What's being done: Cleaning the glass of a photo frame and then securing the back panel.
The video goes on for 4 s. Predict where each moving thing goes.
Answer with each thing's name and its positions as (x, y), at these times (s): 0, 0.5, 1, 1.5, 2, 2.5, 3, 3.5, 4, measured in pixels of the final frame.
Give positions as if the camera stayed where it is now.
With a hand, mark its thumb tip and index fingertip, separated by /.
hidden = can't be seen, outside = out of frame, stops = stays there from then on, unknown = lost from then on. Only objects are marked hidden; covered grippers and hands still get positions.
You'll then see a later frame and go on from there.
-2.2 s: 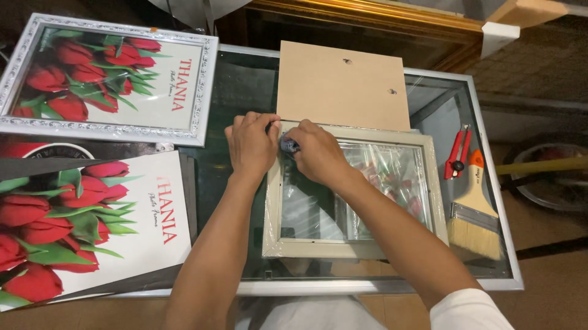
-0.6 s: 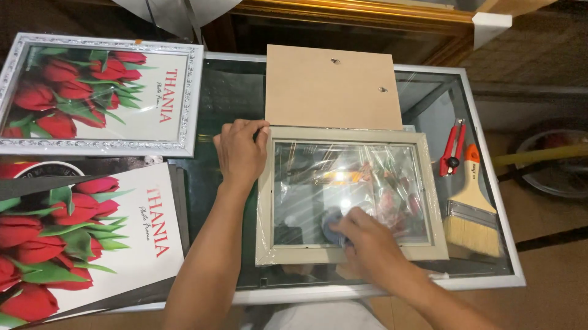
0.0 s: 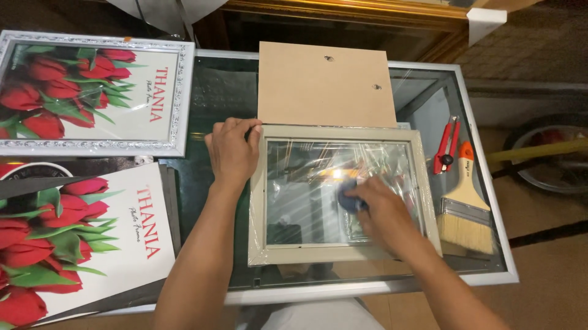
blue cleaning cloth: (350, 195) (366, 149) (382, 182) (395, 227) (401, 161) (369, 222) (378, 214) (266, 217) (352, 188)
right hand: (363, 213)/(348, 195) (373, 158)/(366, 148) (388, 196)/(386, 175) (404, 248)/(396, 227) (407, 176)/(404, 159) (380, 242)/(369, 221) (386, 228)/(376, 208) (284, 227)/(264, 213) (358, 204)/(351, 187)

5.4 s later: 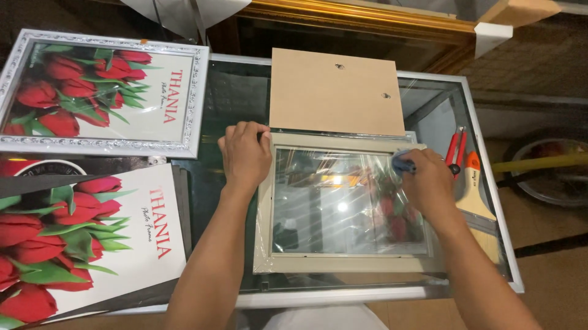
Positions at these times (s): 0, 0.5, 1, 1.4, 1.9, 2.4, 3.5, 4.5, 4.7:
blue cleaning cloth: (402, 162) (305, 162) (374, 167) (316, 161) (335, 175) (338, 179) (398, 214) (390, 193) (391, 157)
right hand: (407, 176)/(402, 162) (314, 178)/(307, 160) (377, 183)/(372, 165) (323, 178)/(315, 161) (340, 187)/(336, 170) (347, 197)/(340, 178) (404, 230)/(396, 211) (394, 206)/(386, 187) (395, 172)/(391, 156)

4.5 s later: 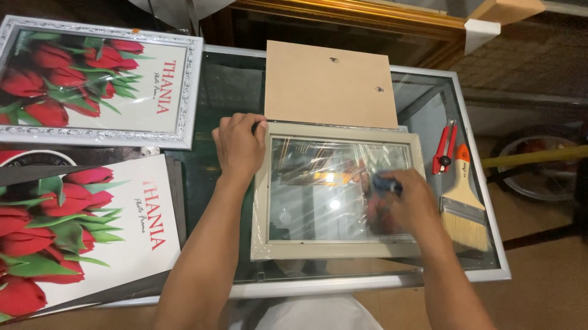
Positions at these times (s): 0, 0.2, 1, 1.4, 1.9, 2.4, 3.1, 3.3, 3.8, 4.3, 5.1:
blue cleaning cloth: (384, 184) (385, 149) (399, 179) (382, 185) (377, 223) (361, 176) (344, 179) (344, 222) (329, 160) (318, 160) (303, 149)
right hand: (387, 197)/(380, 179) (388, 164)/(384, 149) (401, 191)/(404, 177) (382, 198)/(385, 181) (381, 239)/(378, 221) (363, 188)/(364, 174) (348, 190)/(348, 176) (348, 236)/(346, 219) (336, 174)/(334, 158) (327, 170)/(321, 157) (315, 159)/(305, 146)

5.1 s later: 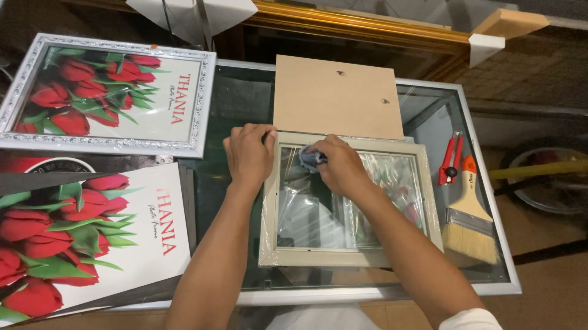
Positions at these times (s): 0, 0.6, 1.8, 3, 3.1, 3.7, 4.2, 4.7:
blue cleaning cloth: (311, 158) (287, 158) (301, 202) (353, 163) (317, 161) (409, 165) (389, 234) (346, 223)
right hand: (323, 168)/(312, 155) (304, 162)/(287, 153) (311, 216)/(304, 197) (358, 164)/(357, 155) (319, 172)/(322, 158) (410, 174)/(414, 163) (409, 250)/(387, 230) (359, 240)/(344, 222)

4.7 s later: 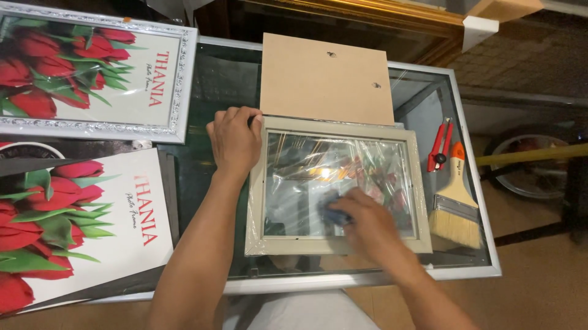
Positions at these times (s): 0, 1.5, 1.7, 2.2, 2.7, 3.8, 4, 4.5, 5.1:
blue cleaning cloth: (334, 211) (300, 182) (387, 179) (278, 167) (352, 160) (276, 148) (367, 152) (266, 152) (364, 155)
right hand: (348, 228)/(333, 210) (308, 195)/(299, 179) (392, 193)/(389, 180) (287, 182)/(279, 161) (349, 175)/(352, 159) (284, 162)/(282, 144) (369, 163)/(373, 150) (272, 163)/(272, 147) (365, 166)/(365, 151)

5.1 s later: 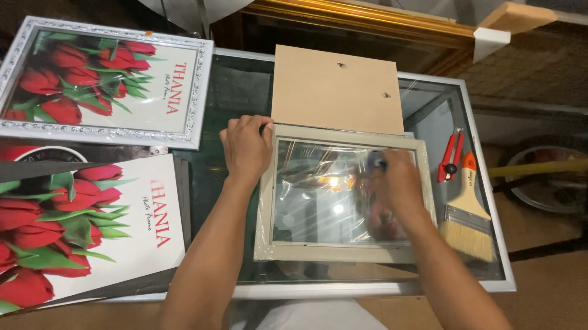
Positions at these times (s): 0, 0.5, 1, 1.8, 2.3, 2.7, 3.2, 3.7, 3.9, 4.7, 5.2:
blue cleaning cloth: (376, 163) (286, 187) (413, 232) (411, 204) (315, 186) (377, 181) (371, 171) (283, 156) (317, 156) (371, 227) (361, 201)
right hand: (377, 175)/(378, 159) (300, 199)/(285, 183) (422, 250)/(407, 228) (412, 216)/(405, 201) (325, 201)/(315, 180) (382, 206)/(376, 177) (378, 192)/(370, 166) (288, 169)/(285, 150) (325, 168)/(320, 150) (379, 242)/(362, 220) (369, 221)/(355, 199)

